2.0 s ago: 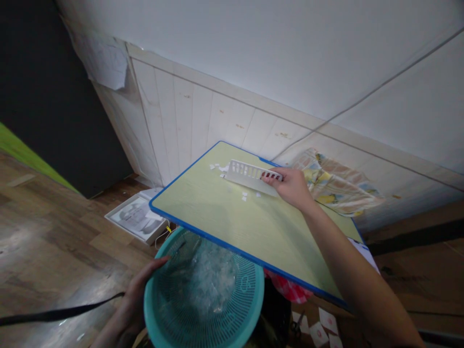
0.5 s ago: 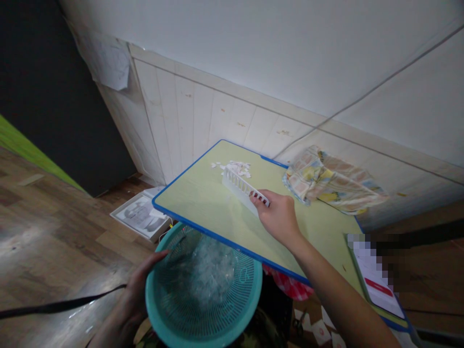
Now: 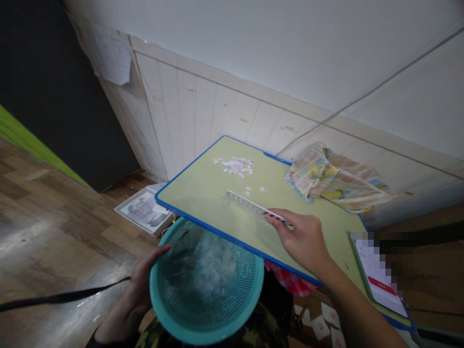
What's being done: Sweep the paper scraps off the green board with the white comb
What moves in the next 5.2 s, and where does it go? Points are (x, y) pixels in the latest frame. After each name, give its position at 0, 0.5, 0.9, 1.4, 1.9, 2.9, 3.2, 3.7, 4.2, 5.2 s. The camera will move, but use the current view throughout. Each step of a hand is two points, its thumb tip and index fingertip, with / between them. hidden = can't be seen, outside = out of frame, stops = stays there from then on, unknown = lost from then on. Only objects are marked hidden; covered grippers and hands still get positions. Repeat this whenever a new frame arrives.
white slotted plastic comb: (255, 208) (273, 210) (274, 208) (265, 205) (274, 210) (278, 217) (281, 225) (272, 240) (262, 211) (265, 239)
teal plastic colander: (207, 279) (211, 282) (212, 284) (216, 286) (216, 285) (217, 286) (217, 286) (217, 283) stops
left hand: (176, 249)/(178, 249) (181, 250)/(187, 244) (182, 251)/(187, 246) (185, 251)/(188, 253) (185, 251)/(191, 250) (184, 249)/(192, 253) (184, 251)/(187, 254) (183, 251)/(188, 255) (183, 249)/(188, 246) (182, 250)/(185, 252)
right hand: (273, 216)/(264, 214) (290, 217)/(283, 214) (292, 214)/(286, 212) (283, 212)/(278, 209) (294, 216)/(289, 213) (296, 226)/(292, 224) (301, 235)/(294, 234) (295, 246)/(288, 247) (280, 218)/(273, 215) (285, 244)/(280, 246)

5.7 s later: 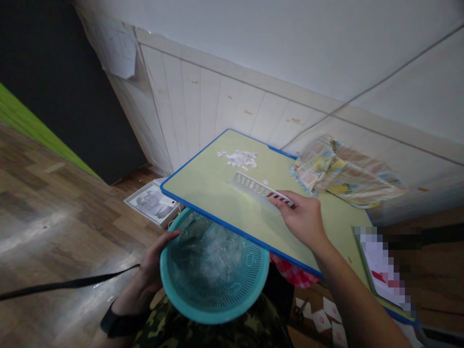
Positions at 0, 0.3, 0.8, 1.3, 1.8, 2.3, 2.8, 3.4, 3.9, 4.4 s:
white slotted plastic comb: (260, 191) (258, 193) (256, 208) (256, 206) (256, 227) (259, 209) (249, 216) (294, 189) (287, 195) (285, 193)
teal plastic colander: (215, 264) (214, 263) (214, 262) (215, 263) (216, 263) (217, 261) (216, 259) (211, 268) (204, 293) (182, 297)
left hand: (183, 235)/(189, 231) (182, 235)/(186, 236) (181, 235)/(186, 237) (183, 234)/(189, 237) (184, 234)/(188, 237) (184, 234)/(186, 237) (184, 234)/(185, 233) (184, 240)/(191, 233) (180, 258)/(182, 261) (160, 270)/(168, 253)
right hand: (276, 198)/(270, 195) (275, 201)/(269, 197) (272, 216)/(265, 215) (273, 214)/(266, 212) (281, 235)/(270, 236) (279, 218)/(272, 216) (269, 224)/(259, 224) (307, 195)/(306, 192) (303, 199)/(300, 197) (299, 193)/(295, 192)

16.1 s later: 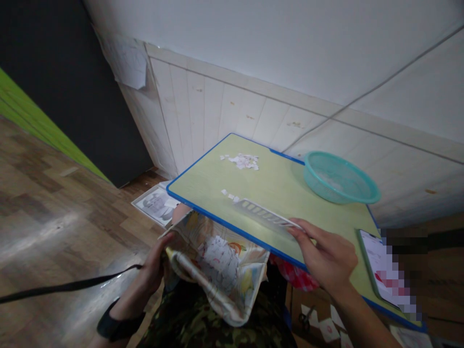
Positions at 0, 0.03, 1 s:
white slotted plastic comb: (267, 216) (264, 211) (250, 208)
small bunch of white paper scraps: (230, 195) (229, 194) (224, 205)
right hand: (294, 229)/(288, 222) (293, 225)/(287, 219) (274, 218)/(269, 215)

